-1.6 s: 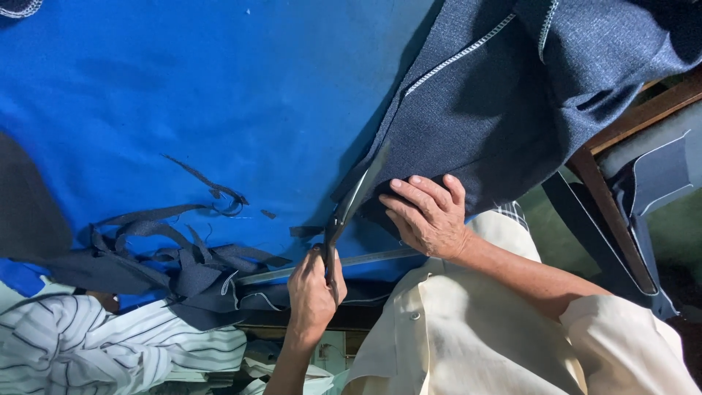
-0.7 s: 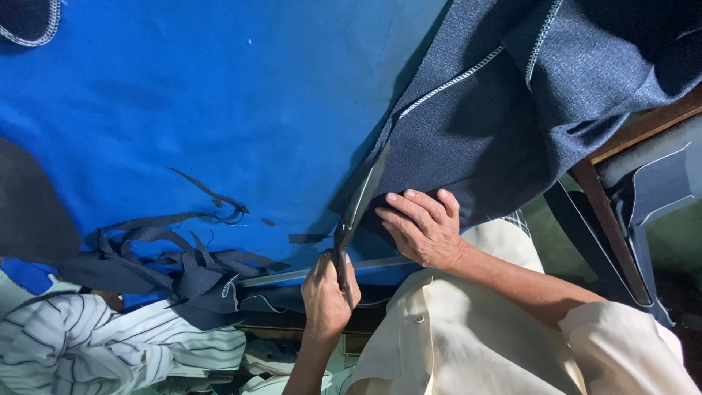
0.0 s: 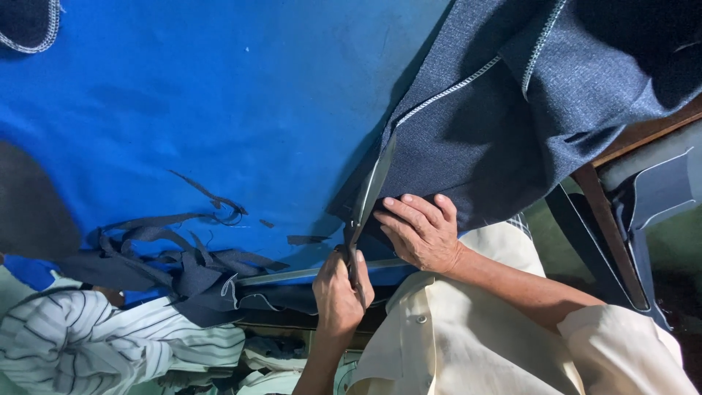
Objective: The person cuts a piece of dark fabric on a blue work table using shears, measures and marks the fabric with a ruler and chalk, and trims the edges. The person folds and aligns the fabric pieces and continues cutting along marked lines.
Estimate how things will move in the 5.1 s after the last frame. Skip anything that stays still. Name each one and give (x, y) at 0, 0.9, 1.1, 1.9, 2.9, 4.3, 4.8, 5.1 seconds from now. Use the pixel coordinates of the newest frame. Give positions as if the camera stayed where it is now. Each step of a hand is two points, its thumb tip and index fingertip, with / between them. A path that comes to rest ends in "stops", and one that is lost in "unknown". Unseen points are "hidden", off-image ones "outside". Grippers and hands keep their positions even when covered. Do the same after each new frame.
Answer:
large metal shears: (356, 223) (365, 219) (358, 230) (286, 233) (239, 163) (225, 213) (261, 260) (245, 224)
large navy garment with white-stitched seams: (526, 110) (526, 110) (526, 110) (526, 110) (533, 101) (590, 126) (675, 94) (671, 97)
left hand: (360, 256)/(353, 253) (369, 252)/(365, 267) (363, 270)/(358, 283) (284, 280)/(277, 280) (170, 211)/(155, 214) (207, 265)/(187, 270) (258, 300)/(252, 294) (234, 273)/(221, 280)
right hand: (383, 223)/(377, 213) (383, 222)/(378, 213) (383, 222)/(378, 214) (385, 221)/(381, 215) (479, 119)/(460, 127) (645, 172)/(617, 162) (510, 69)/(629, 12) (538, 10)/(585, 23)

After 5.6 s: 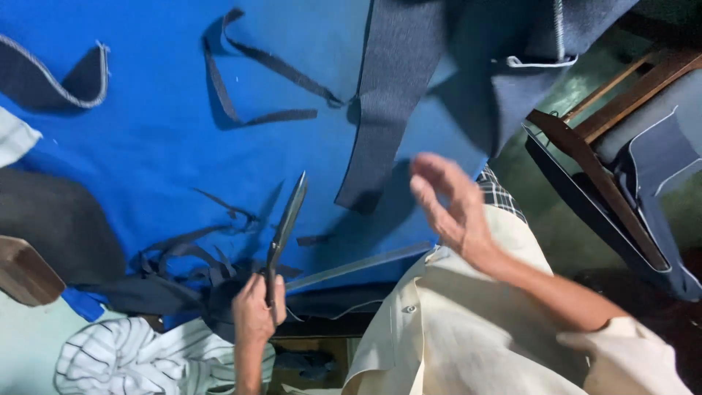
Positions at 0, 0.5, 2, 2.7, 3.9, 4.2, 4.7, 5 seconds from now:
large metal shears: (279, 241) (314, 275) (319, 286) (327, 294) (335, 273) stops
long wide navy fabric strip: (393, 77) (393, 77) (402, 104) (389, 140) (386, 158) (386, 155) stops
left hand: (279, 280)/(274, 286) (321, 304)/(324, 314) (324, 320)/(322, 318) (323, 325)/(319, 328) (330, 299)/(327, 305) (331, 297)/(329, 302) (330, 296)/(325, 307) (334, 296)/(332, 295)
right hand: (421, 183)/(417, 159) (360, 210)/(366, 201) (360, 245)/(363, 255) (382, 258)/(375, 250) (365, 243)/(360, 239) stops

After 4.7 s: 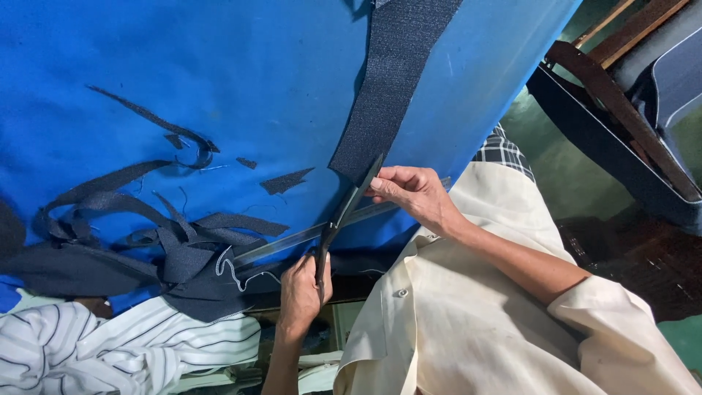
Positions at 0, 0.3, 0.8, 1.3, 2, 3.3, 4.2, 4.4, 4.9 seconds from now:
large metal shears: (332, 227) (335, 224) (343, 218) (354, 207) (367, 194) (388, 165) (479, 144) (522, 114) (537, 73)
long wide navy fabric strip: (397, 53) (397, 50) (403, 30) (406, 21) (409, 10) outside outside outside outside
left hand: (327, 258)/(321, 271) (333, 257)/(329, 256) (339, 250)/(333, 263) (352, 243)/(346, 255) (367, 232)/(362, 233) (390, 204)/(383, 212) (519, 210)/(507, 216) (566, 156)/(580, 181) (590, 102)/(608, 122)
right hand: (375, 184)/(363, 180) (378, 184)/(365, 182) (379, 184)/(368, 184) (382, 183)/(375, 188) (386, 181)/(391, 194) (394, 176)/(396, 188) outside outside outside

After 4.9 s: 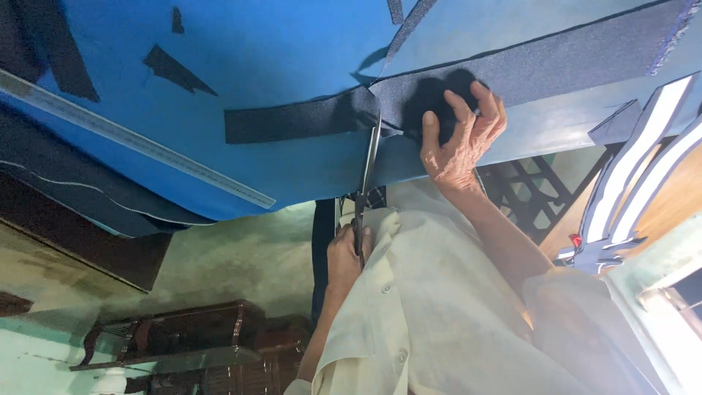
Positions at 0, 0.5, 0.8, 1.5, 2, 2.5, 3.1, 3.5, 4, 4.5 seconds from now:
large metal shears: (362, 195) (357, 200) (354, 204) (387, 195) (398, 193) (387, 210) (331, 230) (283, 204) (145, 182) outside
long wide navy fabric strip: (488, 83) (478, 82) (475, 83) (486, 79) (483, 79) (537, 67) (597, 70) hidden hidden hidden
long narrow bent navy fabric strip: (417, 16) (417, 16) (417, 16) (417, 16) (417, 16) (417, 16) outside hidden hidden hidden
small thin navy fabric sliver: hidden hidden hidden (431, 149) (431, 149) (431, 149) (431, 149) (431, 149) (425, 146) (354, 113)
left hand: (368, 227)/(364, 242) (362, 224)/(360, 241) (358, 230)/(355, 249) (402, 234)/(390, 241) (412, 229)/(398, 243) (396, 249)/(387, 262) (354, 275)/(359, 298) (302, 267)/(314, 295) (139, 280)/(153, 300) outside
right hand: (429, 112)/(446, 95) (430, 113)/(447, 95) (431, 112)/(447, 94) (441, 84)/(463, 62) (439, 84)/(459, 65) (437, 86)/(459, 83) (504, 22)/(530, 26) unknown

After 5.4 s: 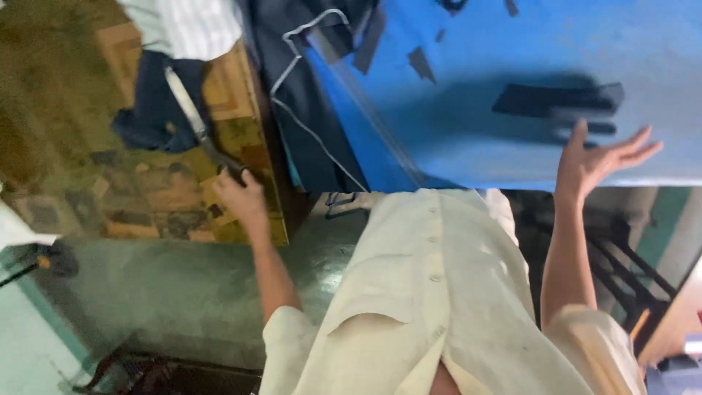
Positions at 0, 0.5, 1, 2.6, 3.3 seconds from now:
large metal shears: (205, 138) (186, 121) stops
short navy fabric rectangle: (557, 101) (538, 110) (608, 113) stops
navy fabric panel with white edging: hidden hidden hidden (454, 308) (350, 127)
left hand: (243, 172)/(224, 169) (307, 102)/(301, 92) (493, 172)/(505, 160) (470, 282)/(458, 283) (355, 259)/(358, 266)
right hand: (585, 122)/(652, 125) (562, 103)/(584, 104) (645, 200)/(654, 197) (467, 300)/(463, 289) (337, 91)/(350, 77)

